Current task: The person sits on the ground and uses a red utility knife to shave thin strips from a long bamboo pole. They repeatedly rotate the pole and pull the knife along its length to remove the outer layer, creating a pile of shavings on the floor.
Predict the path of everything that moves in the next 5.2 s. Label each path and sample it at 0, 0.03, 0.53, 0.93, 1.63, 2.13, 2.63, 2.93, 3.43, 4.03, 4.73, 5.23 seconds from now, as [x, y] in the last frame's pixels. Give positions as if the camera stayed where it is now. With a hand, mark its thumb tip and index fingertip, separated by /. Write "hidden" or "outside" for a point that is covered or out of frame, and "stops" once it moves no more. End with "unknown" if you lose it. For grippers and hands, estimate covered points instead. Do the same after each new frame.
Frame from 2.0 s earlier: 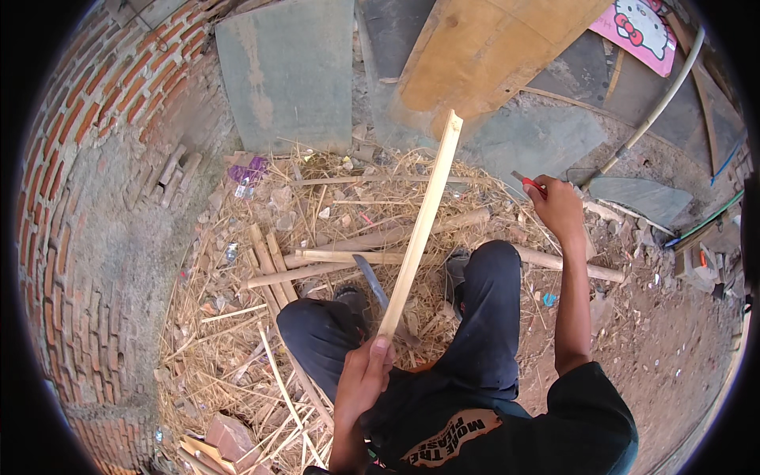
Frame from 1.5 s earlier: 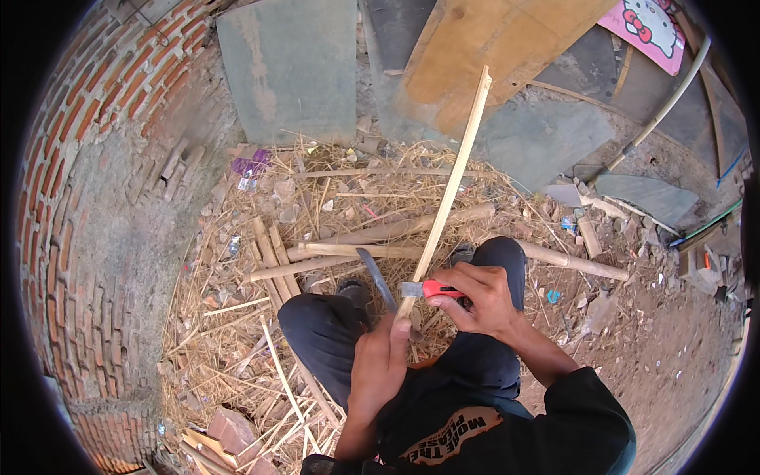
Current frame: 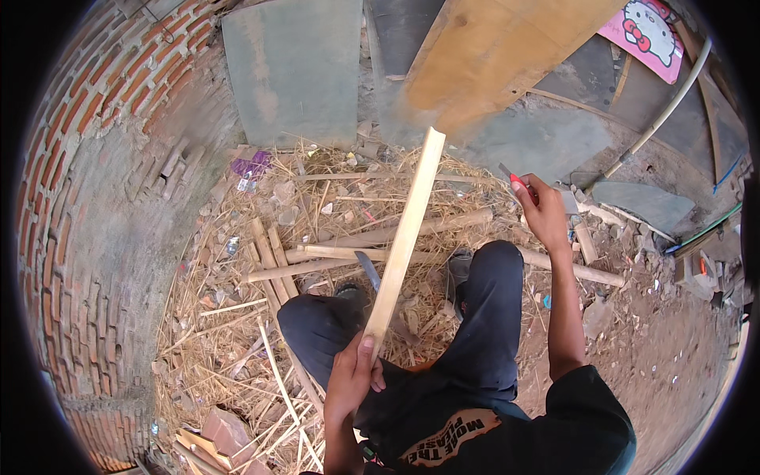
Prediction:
long split bamboo strip: [405, 241] [407, 235] [442, 203] [449, 204] [441, 209] [438, 241] [421, 267] [394, 225] [431, 196] [433, 198] [429, 209] [433, 238]
red utility knife: [517, 180] [514, 183] [437, 293] [430, 297] [441, 262] [476, 189] [515, 158] [491, 204] [424, 300] [425, 299] [429, 297] [461, 241]
left hand: [368, 337]/[383, 347] [369, 333]/[385, 341] [390, 312]/[404, 311] [404, 314]/[411, 323] [396, 319]/[401, 331] [395, 345]/[398, 357] [377, 362]/[382, 376] [361, 322]/[378, 336] [383, 308]/[402, 317] [406, 318]/[409, 322] [404, 325]/[403, 348] [405, 352]/[404, 368]
right hand: [514, 186]/[518, 189] [509, 192]/[513, 192] [431, 307]/[436, 288] [427, 310]/[430, 290] [435, 275]/[441, 257] [471, 194]/[476, 187] [517, 154]/[517, 166] [489, 211]/[489, 210] [418, 312]/[422, 294] [424, 311]/[426, 292] [425, 310]/[430, 288] [459, 246]/[464, 231]

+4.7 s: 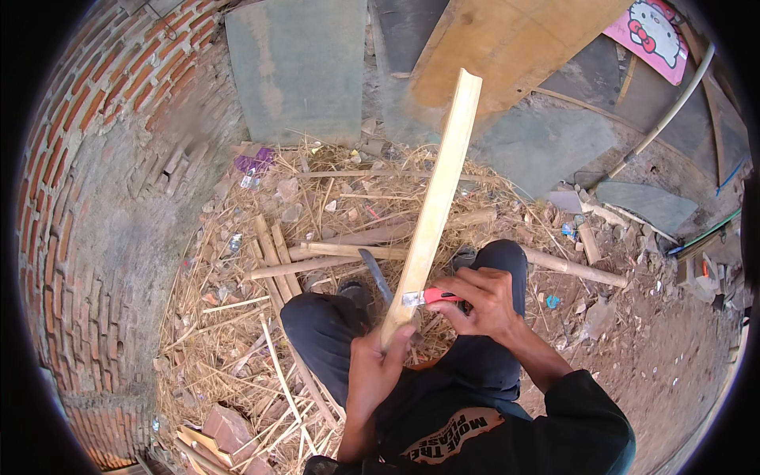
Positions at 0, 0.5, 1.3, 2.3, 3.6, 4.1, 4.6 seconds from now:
long split bamboo strip: [436, 208] [439, 236] [403, 228] [430, 182] [461, 171] [460, 178] [451, 175]
red utility knife: [435, 296] [468, 240] [543, 188] [450, 299] [432, 319] stops
left hand: [409, 324]/[408, 347] [410, 350]/[408, 367] [378, 338]/[371, 340] [403, 316]/[399, 314] [441, 326]/[425, 300] [446, 325]/[419, 308] unknown
right hand: [430, 309]/[436, 287] [465, 245]/[470, 230] [541, 190]/[543, 187] [444, 309]/[443, 285] [429, 329]/[427, 307] [432, 328]/[430, 307] [432, 323]/[431, 301]

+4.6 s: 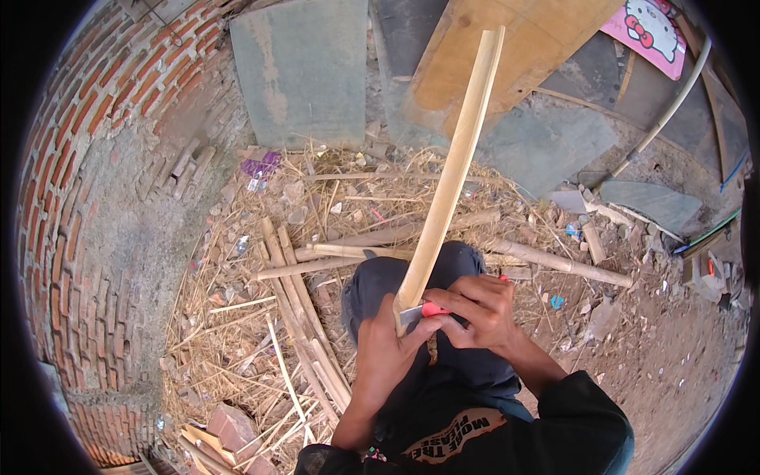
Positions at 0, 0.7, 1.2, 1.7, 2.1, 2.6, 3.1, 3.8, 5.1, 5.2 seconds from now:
long split bamboo strip: [447, 173] [434, 170] [436, 175] [446, 214] [440, 217] [416, 265] [379, 184] [388, 184] [462, 170] [460, 172]
red utility knife: [431, 309] [423, 304] [433, 288] [469, 234] [470, 210] [555, 112] [489, 257] [511, 279] [435, 310] [434, 307]
right hand: [430, 318]/[428, 296] [423, 312]/[421, 289] [432, 285]/[437, 262] [452, 243]/[465, 220] [459, 217]/[468, 199] [549, 109]/[555, 111] [477, 263]/[485, 249] [495, 282]/[500, 275] [432, 321]/[432, 295] [433, 319]/[431, 294]

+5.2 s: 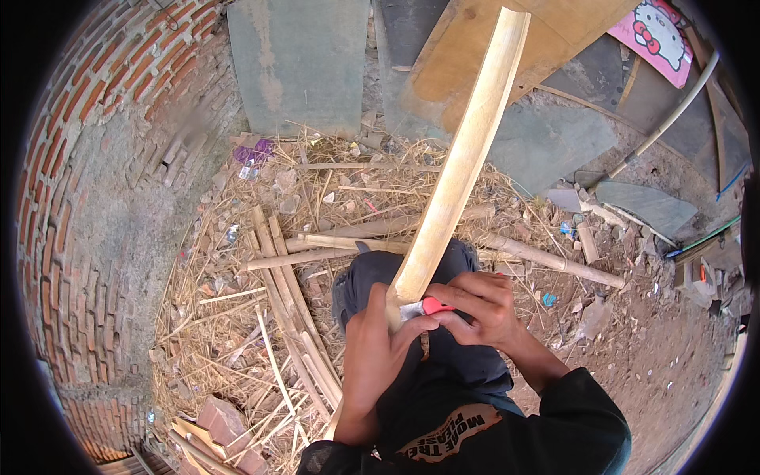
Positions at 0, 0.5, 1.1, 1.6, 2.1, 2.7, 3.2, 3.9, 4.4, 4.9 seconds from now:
long split bamboo strip: [463, 166] [461, 172] [457, 174] [473, 216] [455, 221] [406, 255] [441, 189] [460, 175] stops
red utility knife: [431, 305] [431, 304] [435, 297] [499, 221] [491, 209] [554, 130] [469, 257] [429, 294] stops
left hand: [438, 317]/[396, 302] [436, 311]/[402, 301] [429, 311]/[394, 310] [429, 330]/[398, 326] [414, 334]/[390, 335] [386, 348]/[365, 348] [419, 301]/[382, 300] [429, 301]/[394, 299] [428, 300]/[399, 297] [423, 301]/[403, 302]
right hand: [430, 317]/[430, 291] [430, 313]/[431, 291] [430, 309]/[434, 284] [467, 249]/[478, 226] [482, 217]/[489, 197] [556, 131]/[557, 133] [454, 267]/[464, 248] [427, 305]/[427, 281] [425, 304]/[427, 281] [432, 300]/[435, 280]

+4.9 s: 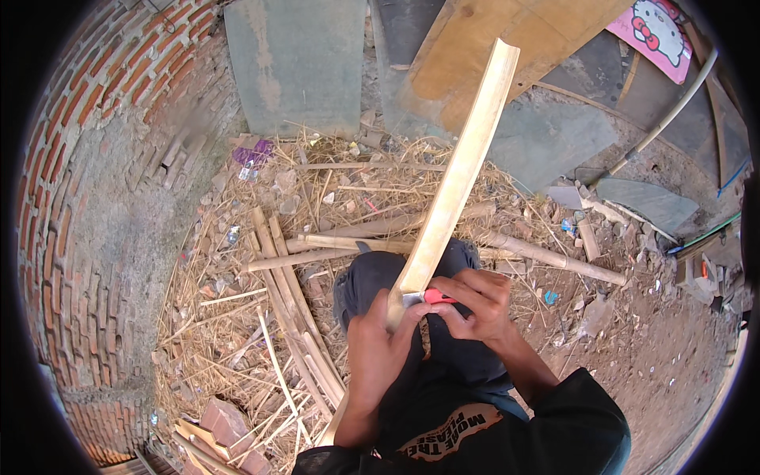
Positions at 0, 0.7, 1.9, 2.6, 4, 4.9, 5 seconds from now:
long split bamboo strip: [460, 176] [447, 246] [458, 178] [461, 179] [451, 260] [456, 185] [452, 184]
red utility knife: [433, 296] [507, 178] [434, 302] [424, 306] [564, 141] [428, 299] [425, 297]
left hand: [423, 302]/[403, 303] [406, 346]/[394, 345] [430, 320]/[417, 290] [432, 310]/[419, 293] [403, 349]/[392, 350] [434, 306]/[397, 301] [430, 303]/[397, 301]
right hand: [432, 300]/[435, 281] [497, 180]/[503, 172] [426, 313]/[427, 288] [423, 314]/[423, 293] [556, 149]/[558, 147] [424, 308]/[424, 285] [423, 307]/[423, 284]

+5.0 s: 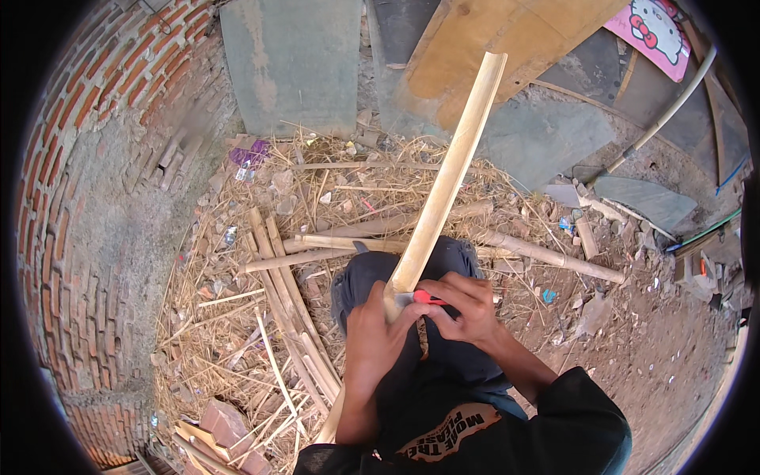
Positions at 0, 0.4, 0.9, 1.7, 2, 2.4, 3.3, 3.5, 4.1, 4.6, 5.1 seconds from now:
long split bamboo strip: [449, 183] [452, 186] [453, 220] [429, 276] [384, 228] [429, 191] [433, 184] [432, 191] [435, 218] [437, 279] [304, 200]
red utility knife: [423, 297] [429, 293] [474, 231] [534, 144] [501, 187] [421, 299] [415, 298] [423, 286] [455, 242] [537, 146] [531, 202]
left hand: [427, 303]/[394, 301] [422, 300]/[394, 303] [421, 320]/[399, 324] [389, 366]/[377, 363] [371, 322]/[354, 322] [410, 314]/[378, 311] [410, 305]/[389, 302] [403, 307]/[389, 300] [401, 326]/[387, 321] [391, 371]/[379, 367] [304, 317]/[298, 317]
right hand: [421, 307]/[420, 284] [425, 302]/[425, 281] [460, 246]/[465, 228] [533, 144]/[537, 145] [500, 188]/[498, 190] [414, 310]/[417, 288] [413, 310]/[415, 288] [415, 300]/[420, 280] [444, 254]/[450, 238] [524, 148]/[525, 150] [526, 207]/[530, 202]

